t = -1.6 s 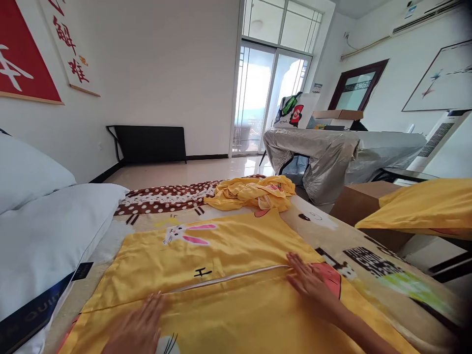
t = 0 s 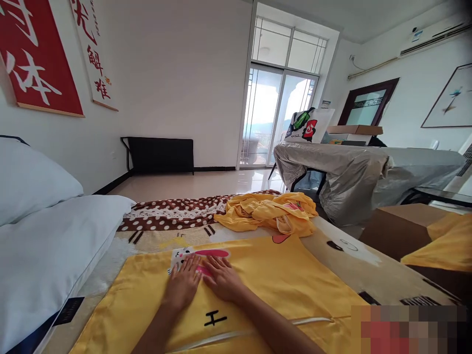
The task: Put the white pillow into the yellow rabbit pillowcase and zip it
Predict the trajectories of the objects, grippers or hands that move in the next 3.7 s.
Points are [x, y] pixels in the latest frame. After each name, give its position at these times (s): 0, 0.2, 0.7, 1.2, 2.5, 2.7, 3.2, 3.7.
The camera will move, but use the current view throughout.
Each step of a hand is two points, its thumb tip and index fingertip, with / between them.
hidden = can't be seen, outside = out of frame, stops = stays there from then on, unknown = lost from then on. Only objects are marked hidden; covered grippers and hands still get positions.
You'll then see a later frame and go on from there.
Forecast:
left hand: [199, 275]/[201, 258] [198, 271]/[197, 255] [198, 271]/[196, 255] [194, 269]/[195, 255] [144, 267]/[145, 255] [188, 264]/[189, 250] [167, 289]/[165, 274] [136, 294]/[138, 272]
right hand: [205, 276]/[202, 260] [228, 264]/[225, 249] [268, 248]/[267, 236] [206, 272]/[202, 256] [290, 248]/[288, 238] [261, 261]/[255, 254] [270, 273]/[268, 259] [321, 277]/[316, 266]

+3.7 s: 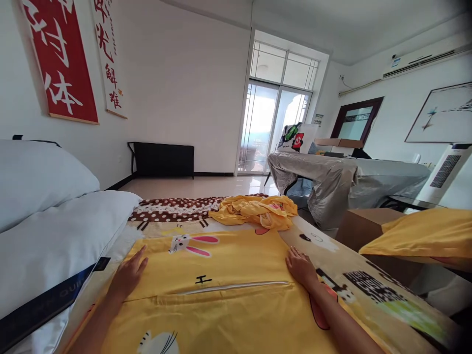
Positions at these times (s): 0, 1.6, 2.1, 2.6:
yellow rabbit pillowcase: [218, 297] [218, 297] [211, 306] [213, 306]
left hand: [146, 259]/[146, 247] [219, 267]/[219, 272] [220, 285]/[222, 266] [219, 283]/[222, 264]
right hand: [286, 256]/[285, 251] [228, 310]/[225, 306] [226, 301]/[219, 297] [219, 313]/[220, 308]

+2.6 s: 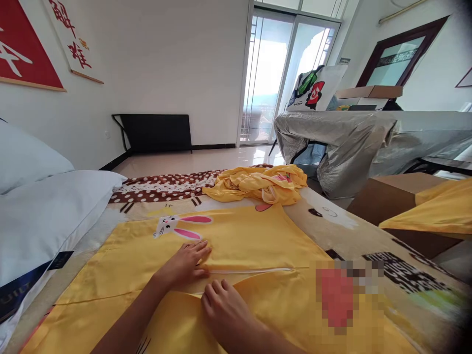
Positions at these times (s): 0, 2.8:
yellow rabbit pillowcase: [203, 293] outside
white pillow with dark band: [46, 224] [201, 217]
left hand: [207, 273]/[212, 249] outside
right hand: [206, 309]/[207, 303] [344, 234]/[276, 205]

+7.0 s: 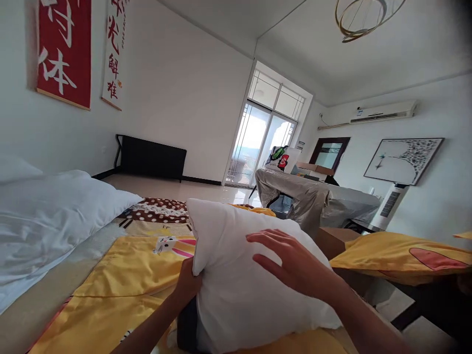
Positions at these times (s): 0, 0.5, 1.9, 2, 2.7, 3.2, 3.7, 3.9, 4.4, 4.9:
yellow rabbit pillowcase: [147, 290] [147, 290] [152, 307] [150, 307] [157, 306] [159, 300] [160, 300] [160, 301] [161, 305] [155, 311]
white pillow with dark band: hidden [267, 281] [285, 281] [283, 284] [289, 281] [281, 272] [277, 272] [280, 272] [279, 272] [285, 276]
right hand: [254, 259]/[243, 243] [207, 242]/[219, 245] [211, 282]/[207, 267] [205, 292]/[202, 274] [199, 302]/[199, 275] [214, 267]/[212, 248] [219, 252]/[216, 234] [219, 257]/[213, 239] [209, 285]/[206, 250] [224, 262]/[215, 255]

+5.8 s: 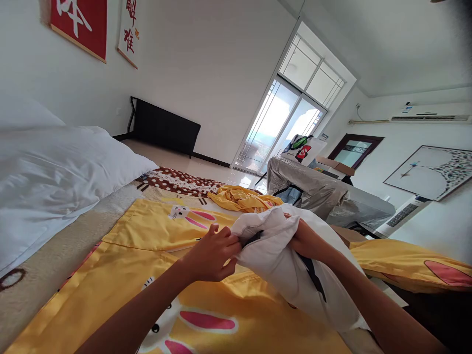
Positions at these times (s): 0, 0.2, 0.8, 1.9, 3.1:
left hand: [234, 259]/[233, 257] [225, 250]/[225, 255] [230, 248]/[223, 250] [235, 244]/[229, 253] [223, 258]/[213, 259]
right hand: [278, 232]/[265, 227] [277, 233]/[266, 231] [276, 237]/[263, 235] [275, 239]/[264, 232] [270, 243]/[261, 239]

